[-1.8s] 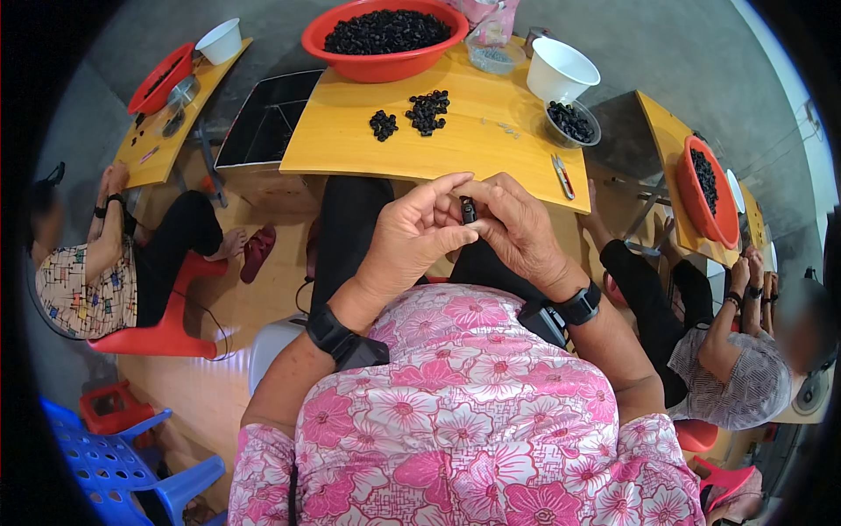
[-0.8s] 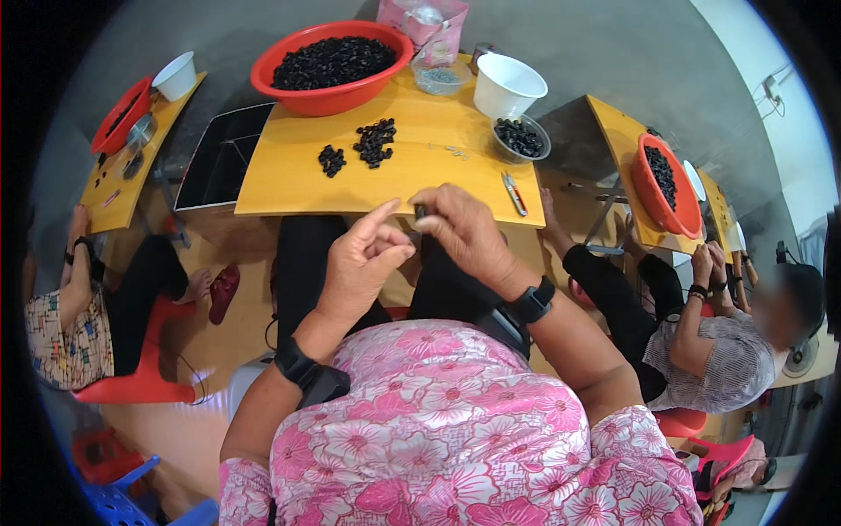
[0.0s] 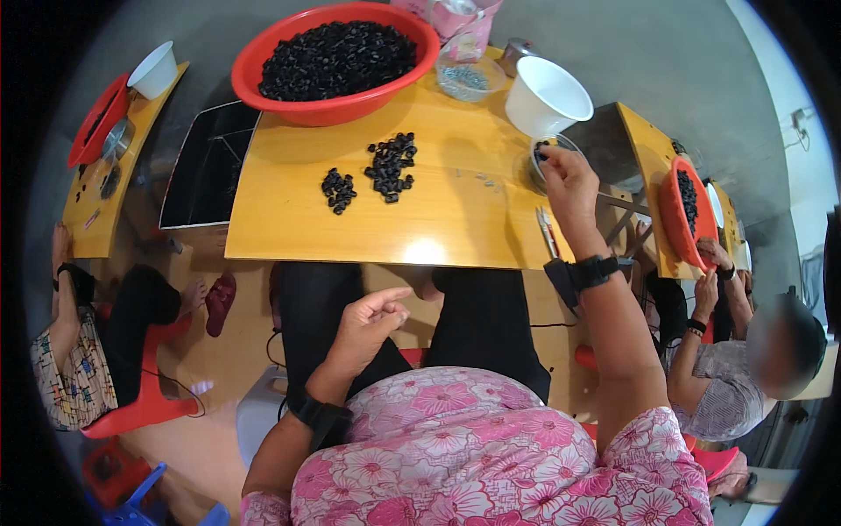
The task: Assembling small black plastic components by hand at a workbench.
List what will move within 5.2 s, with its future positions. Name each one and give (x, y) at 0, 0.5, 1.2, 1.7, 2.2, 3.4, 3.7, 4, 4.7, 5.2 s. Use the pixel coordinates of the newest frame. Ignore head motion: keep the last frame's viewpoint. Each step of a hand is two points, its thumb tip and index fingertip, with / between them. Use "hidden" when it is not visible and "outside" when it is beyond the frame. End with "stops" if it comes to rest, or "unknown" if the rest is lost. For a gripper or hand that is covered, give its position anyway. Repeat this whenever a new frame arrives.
small black plastic part: hidden hidden (430, 165) (409, 260) (405, 284) (408, 283) (423, 304) (447, 330) (452, 341) (443, 333)
tiny metal spring: hidden hidden hidden hidden hidden (448, 227) (441, 290) (450, 324) hidden hidden
left hand: (402, 315)/(408, 293) (403, 309)/(410, 286) (405, 310)/(412, 285) (406, 275)/(406, 246) (402, 288)/(407, 276) (404, 290)/(410, 278) (419, 315)/(424, 297) (439, 343)/(443, 327) (440, 340)/(449, 322) (434, 333)/(441, 316)
right hand: (547, 165)/(549, 151) (435, 159)/(427, 152) (438, 169)/(431, 156) (416, 266)/(409, 263) (462, 201)/(459, 198) (458, 231)/(447, 224) (452, 289)/(440, 282) (458, 325)/(443, 317) (464, 335)/(448, 329) (456, 345)/(451, 331)

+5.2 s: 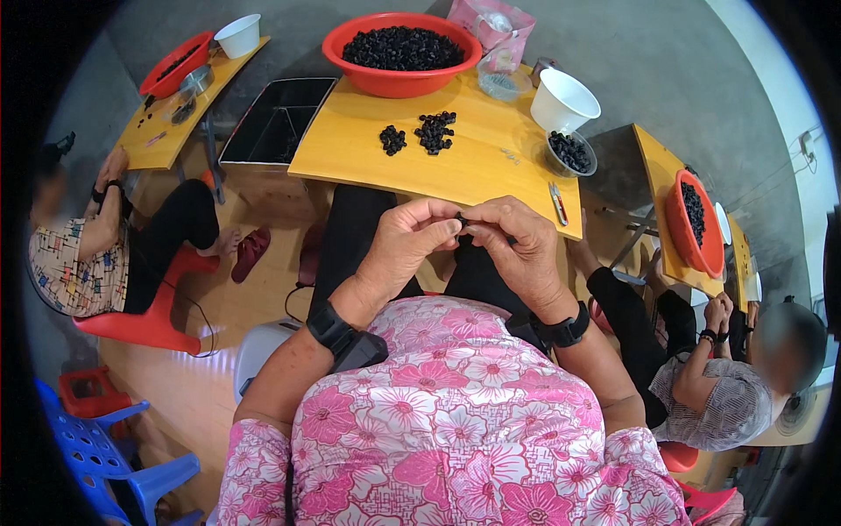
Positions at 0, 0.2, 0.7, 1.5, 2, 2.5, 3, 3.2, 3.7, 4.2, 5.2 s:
small black plastic part: (463, 224) (459, 221) (428, 220) (425, 234) (427, 234) (428, 232) (473, 216) (487, 225) (475, 225) (471, 224) (475, 230)
small black plastic part: hidden hidden hidden (452, 154) (461, 165) (473, 179) (510, 204) (505, 214) (488, 221) (482, 223) hidden
left hand: (455, 224)/(462, 216) (449, 223)/(457, 214) (424, 224)/(431, 220) (420, 238)/(426, 233) (421, 238)/(427, 234) (425, 237)/(429, 232) (464, 227)/(471, 214) (475, 233)/(482, 219) (468, 236)/(474, 220) stops
right hand: (472, 235)/(469, 213) (468, 230)/(466, 211) (441, 220)/(438, 214) (461, 158)/(453, 149) (471, 167)/(466, 167) (477, 185)/(471, 175) (518, 213)/(510, 193) (512, 220)/(507, 201) (493, 227)/(491, 211) (487, 230)/(483, 213) (490, 228)/(483, 219)

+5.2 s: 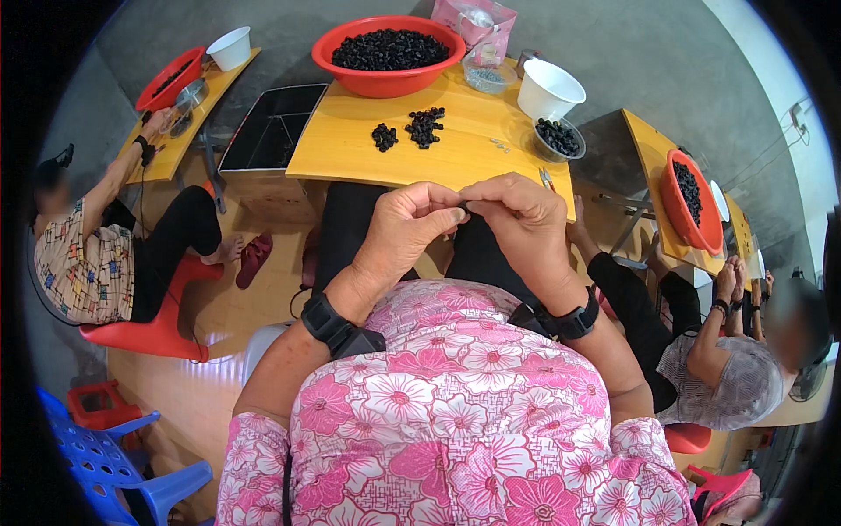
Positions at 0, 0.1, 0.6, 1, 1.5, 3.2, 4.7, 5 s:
small black plastic part: (464, 208) (463, 207) (461, 198) (455, 205) (449, 196) (462, 197) (551, 137) hidden
left hand: (458, 212)/(463, 204) (456, 212)/(461, 204) (449, 202)/(456, 199) (445, 195)/(454, 198) (437, 187)/(448, 188) (473, 224)/(468, 174) (417, 236)/(427, 216) (412, 240)/(420, 222)
right hand: (478, 204)/(470, 195) (478, 206)/(465, 193) (462, 210)/(454, 171) (453, 218)/(443, 173) (456, 213)/(453, 175) (468, 212)/(462, 178) (549, 146)/(556, 132) (571, 140)/(580, 129)

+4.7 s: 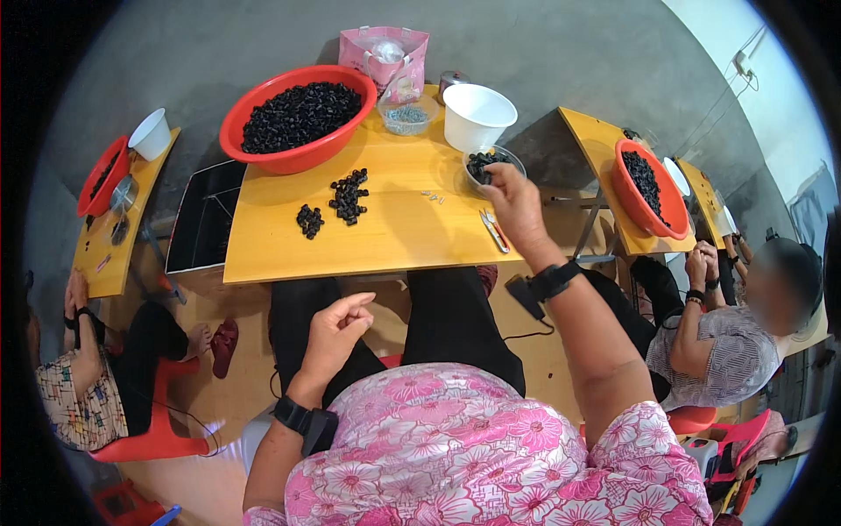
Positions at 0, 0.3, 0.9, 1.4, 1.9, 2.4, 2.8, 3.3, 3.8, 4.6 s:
small black plastic part: hidden hidden hidden (373, 184) (383, 242) (378, 291) (376, 297) (382, 297) (378, 298) (384, 290)
tiny metal spring: hidden hidden hidden hidden hidden hidden hidden hidden (445, 212) (389, 286)
left hand: (366, 322)/(371, 298) (363, 324)/(367, 302) (382, 308)/(388, 290) (380, 305)/(387, 288) (367, 294)/(381, 289) (373, 301)/(379, 296) (371, 304)/(378, 296) (377, 302)/(381, 295) (373, 302)/(377, 296) (381, 297)/(386, 289)
right hand: (485, 187)/(490, 170) (509, 167)/(516, 152) (394, 186)/(386, 174) (380, 187)/(377, 180) (390, 246)/(385, 236) (384, 297)/(374, 286) (381, 300)/(371, 290) (451, 202)/(447, 197) (453, 210)/(451, 209) (392, 283)/(388, 282)

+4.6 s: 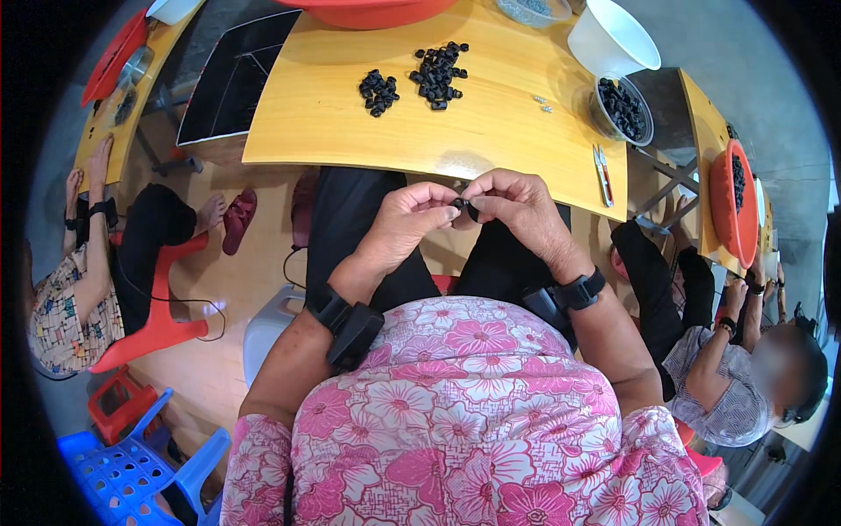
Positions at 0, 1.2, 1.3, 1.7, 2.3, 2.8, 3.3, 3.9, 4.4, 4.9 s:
right hand: (473, 200)/(468, 196) (464, 198)/(463, 190) (462, 200)/(461, 190) (461, 207)/(453, 186) (464, 207)/(454, 186) (464, 207)/(458, 184) (461, 207)/(457, 193) (466, 202)/(458, 194) (493, 124)/(487, 112) (476, 62)/(467, 50)

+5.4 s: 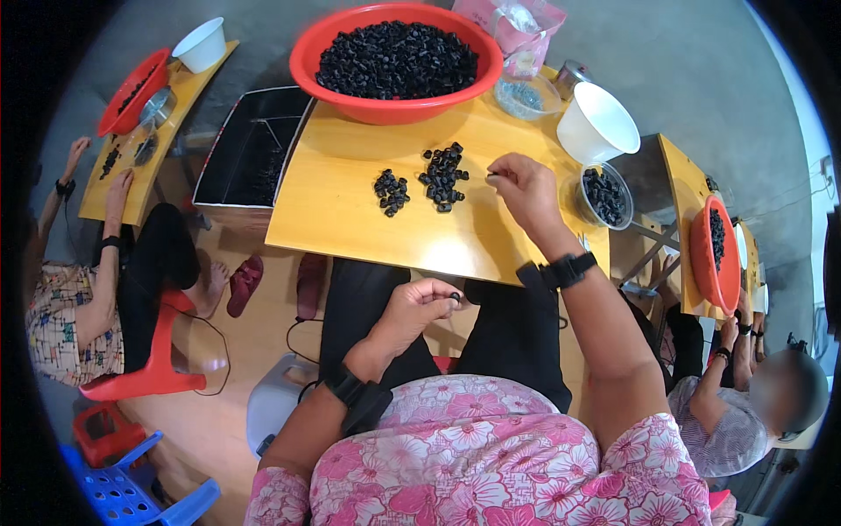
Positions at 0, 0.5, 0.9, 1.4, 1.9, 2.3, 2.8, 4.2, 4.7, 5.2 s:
small black plastic part: (455, 296) (454, 310) (499, 367) (497, 375) (497, 379) (499, 368) (498, 351) (502, 365) (504, 364) (503, 349)
small black plastic part: (493, 174) (508, 295) (535, 370) (514, 385) (510, 384) (509, 370) hidden hidden hidden hidden
left hand: (453, 303)/(461, 295) (452, 320)/(456, 308) (492, 379)/(500, 365) (484, 386)/(493, 372) (490, 392)/(494, 374) (488, 379)/(490, 368) (483, 357)/(493, 340) (513, 395)/(514, 333) (509, 389)/(510, 333) (496, 353)/(503, 340)
right hand: (494, 179)/(492, 172) (511, 300)/(508, 287) (540, 376)/(539, 361) (516, 390)/(514, 378) (513, 388)/(511, 378) (508, 383)/(507, 364) (502, 371)/(502, 352) stops

